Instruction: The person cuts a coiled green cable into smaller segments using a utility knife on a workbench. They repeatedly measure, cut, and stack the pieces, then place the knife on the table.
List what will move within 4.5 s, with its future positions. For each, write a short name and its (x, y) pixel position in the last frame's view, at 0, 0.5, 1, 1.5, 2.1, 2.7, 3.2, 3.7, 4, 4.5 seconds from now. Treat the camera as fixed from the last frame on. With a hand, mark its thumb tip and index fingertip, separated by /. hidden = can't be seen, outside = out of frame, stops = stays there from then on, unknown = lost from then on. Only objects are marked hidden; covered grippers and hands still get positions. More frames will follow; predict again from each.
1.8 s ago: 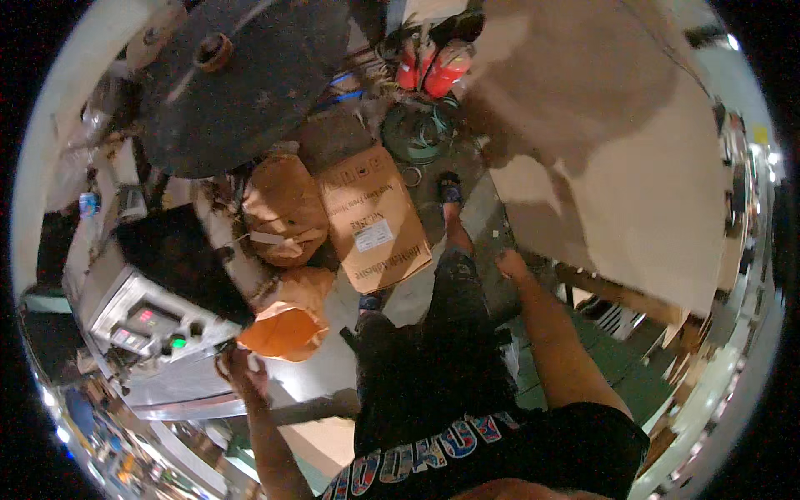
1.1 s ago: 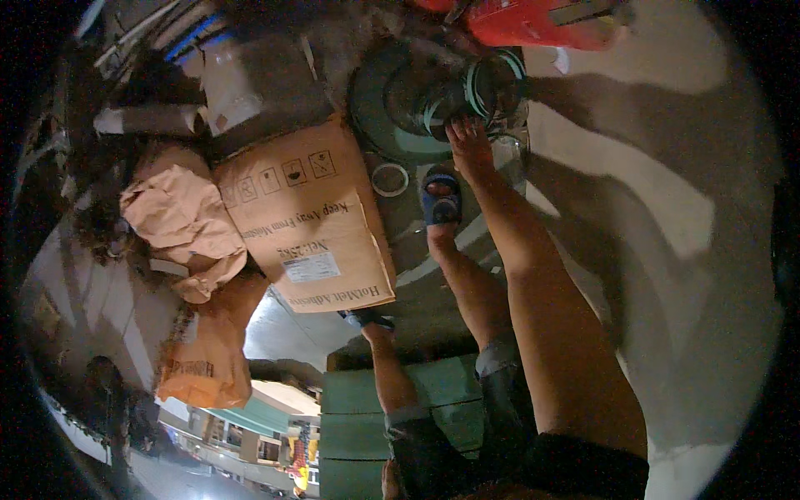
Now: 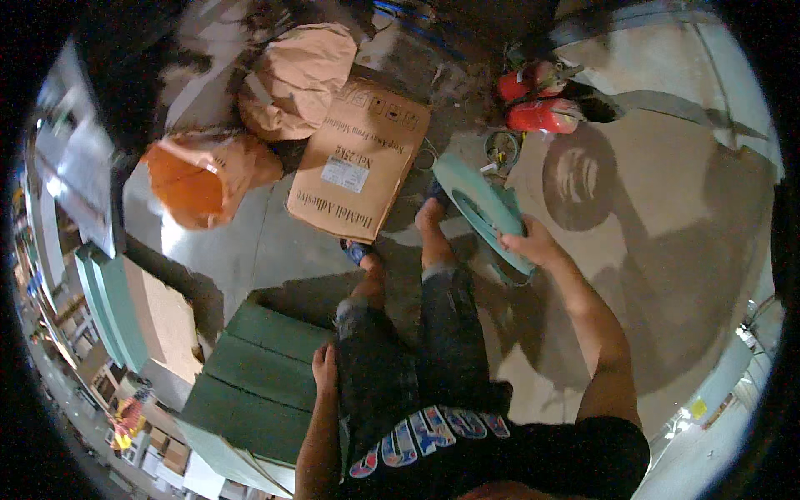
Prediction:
green edge banding roll: (482, 215) (525, 344) (384, 462) outside outside (504, 121) outside outside outside outside
left hand: (328, 348)/(328, 345) (293, 308)/(295, 292) (394, 460)/(359, 412) (210, 497)/(190, 468) outside (354, 179)/(403, 137) outside outside outside outside
right hand: (504, 238)/(499, 230) (636, 352)/(580, 312) outside/(393, 445) unknown

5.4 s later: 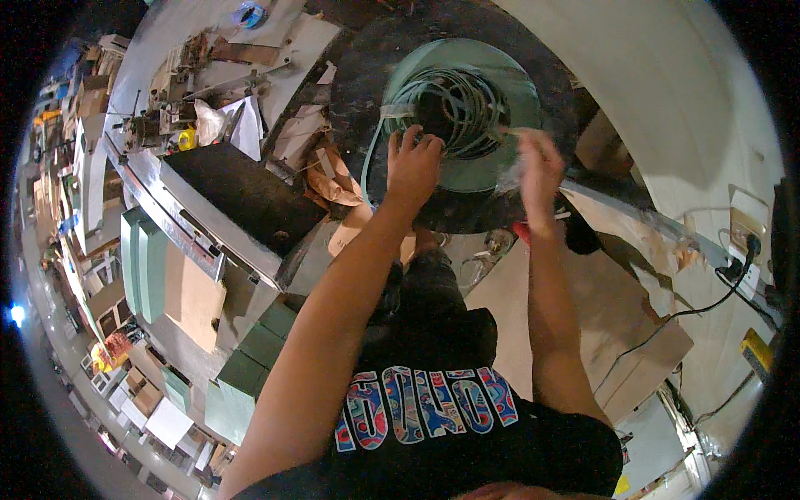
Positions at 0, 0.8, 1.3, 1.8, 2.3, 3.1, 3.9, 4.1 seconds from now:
orange and black utility knife: hidden hidden hidden (222, 155) (224, 131) (427, 206) (413, 134) (410, 139)
left hand: (439, 160)/(438, 141) (447, 235)/(441, 201) (243, 293)/(247, 295) (215, 154)/(213, 151) (230, 140)/(225, 137) (390, 227)/(395, 217) (395, 124)/(394, 118) (392, 124)/(393, 119)
right hand: (528, 140)/(522, 147) (542, 164)/(546, 163) (536, 257)/(534, 256) (529, 257)/(532, 245) (536, 312)/(536, 306) (435, 209)/(426, 206) (412, 147)/(427, 142) (413, 161)/(425, 152)

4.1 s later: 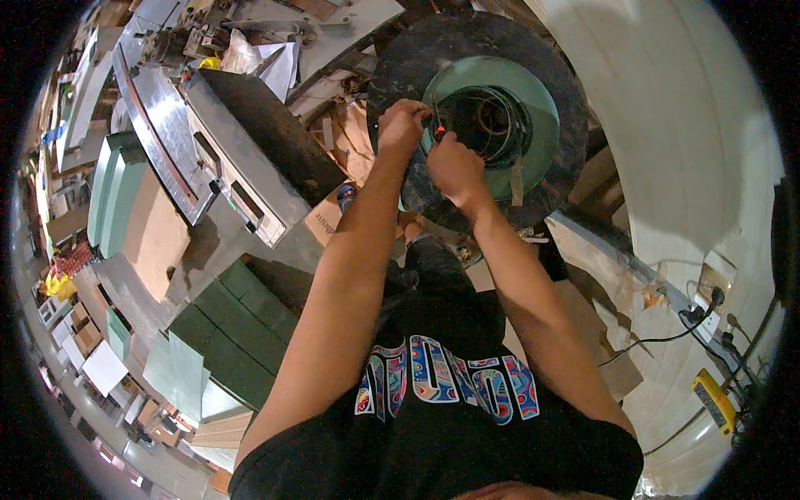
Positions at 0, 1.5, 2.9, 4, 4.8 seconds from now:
orange and black utility knife: (440, 131) (552, 258) (522, 174) (529, 135) (550, 124)
left hand: (424, 112)/(426, 108) (490, 281)/(495, 275) (503, 169)/(513, 146) (442, 119)/(435, 115) (463, 159)/(456, 157)
right hand: (438, 152)/(449, 147) (545, 257)/(544, 255) (507, 170)/(505, 168) (508, 134)/(523, 134) (532, 124)/(533, 119)

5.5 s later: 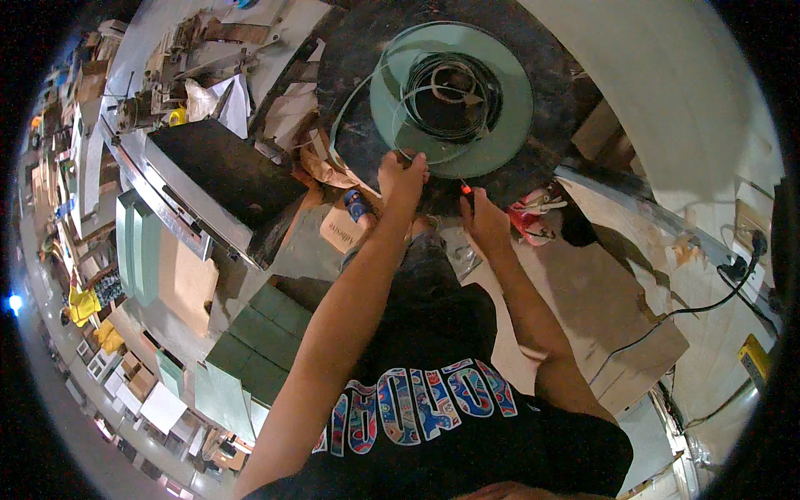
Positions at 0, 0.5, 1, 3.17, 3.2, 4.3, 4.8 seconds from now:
orange and black utility knife: (466, 192) (446, 193) (445, 191) (462, 181) (462, 181) (455, 182) (473, 234)
left hand: (420, 152)/(414, 155) (421, 159)/(398, 156) (424, 159)/(397, 153) (435, 170)/(439, 155) (434, 170)/(439, 155) (434, 162)/(435, 154) (468, 205)/(477, 183)
right hand: (463, 198)/(474, 196) (445, 202)/(456, 202) (443, 197)/(456, 198) (460, 183)/(472, 183) (460, 183)/(472, 183) (453, 186)/(464, 186) (459, 212)/(464, 201)

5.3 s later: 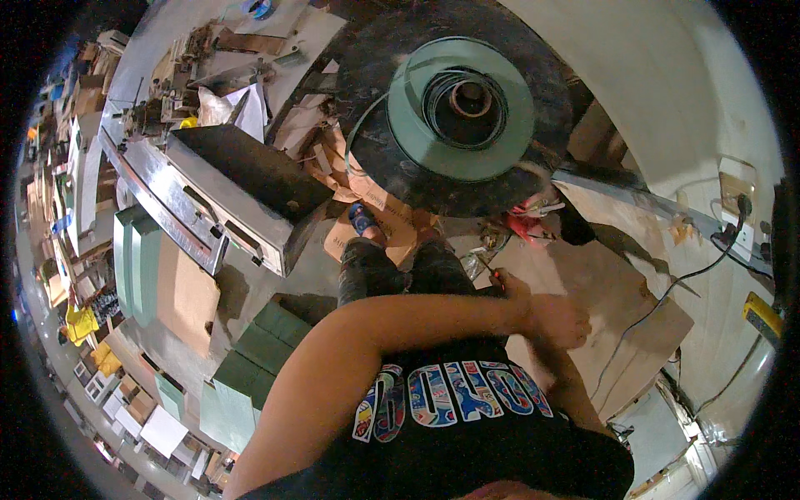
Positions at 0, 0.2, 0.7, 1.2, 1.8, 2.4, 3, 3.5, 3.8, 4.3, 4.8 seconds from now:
orange and black utility knife: (495, 276) (507, 279) (497, 277) (503, 102) (429, 151) (429, 152) (424, 149) (423, 149) (435, 147) (428, 157) (439, 156)
left hand: (562, 344)/(572, 336) (565, 358)/(569, 351) (496, 190)/(495, 163) (391, 99)/(378, 94) (401, 144)/(399, 143) (403, 141)/(400, 131) (405, 138)/(401, 135) (405, 138)/(401, 137) (404, 134)/(400, 132) (405, 133)/(402, 131) (399, 155)/(394, 155)
right hand: (493, 282)/(498, 281) (501, 278)/(500, 279) (492, 278)/(495, 281) (493, 100)/(502, 96) (425, 156)/(437, 149) (428, 154)/(439, 151) (425, 151)/(437, 151) (423, 152)/(435, 147) (432, 152)/(443, 153) (426, 158)/(438, 159) (434, 162)/(444, 156)

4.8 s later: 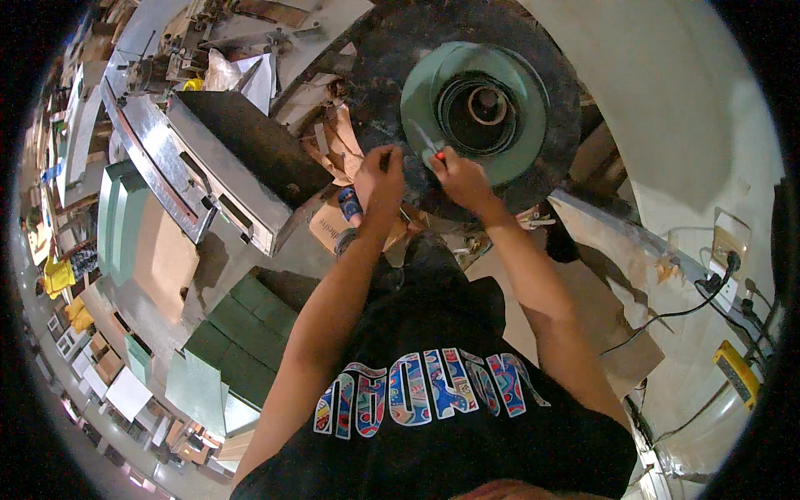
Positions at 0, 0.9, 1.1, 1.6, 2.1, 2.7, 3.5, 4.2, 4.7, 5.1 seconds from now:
green edge banding roll: (474, 115) (474, 115) (474, 115) (474, 115) (476, 110) (478, 113) (474, 113) (472, 113) (483, 111) (493, 109)
orange and black utility knife: (439, 156) (516, 211) (532, 183) (363, 164) (380, 140) (387, 168) (382, 156) (378, 151) (387, 150) (387, 153)
left hand: (399, 151)/(394, 149) (427, 202)/(424, 192) (406, 172)/(405, 164) (377, 169)/(359, 157) (423, 153)/(408, 130) (384, 108)/(374, 97) (388, 128)/(384, 101) (386, 133)/(376, 112) (399, 146)/(386, 133) (416, 232)/(408, 215)
right hand: (432, 161)/(444, 156) (507, 211)/(525, 205) (518, 187)/(534, 180) (485, 154)/(498, 144) (520, 154)/(538, 144) (484, 173)/(486, 162) (488, 158)/(497, 165) (500, 195)/(499, 205) (533, 108)/(528, 112) (488, 99)/(479, 94)

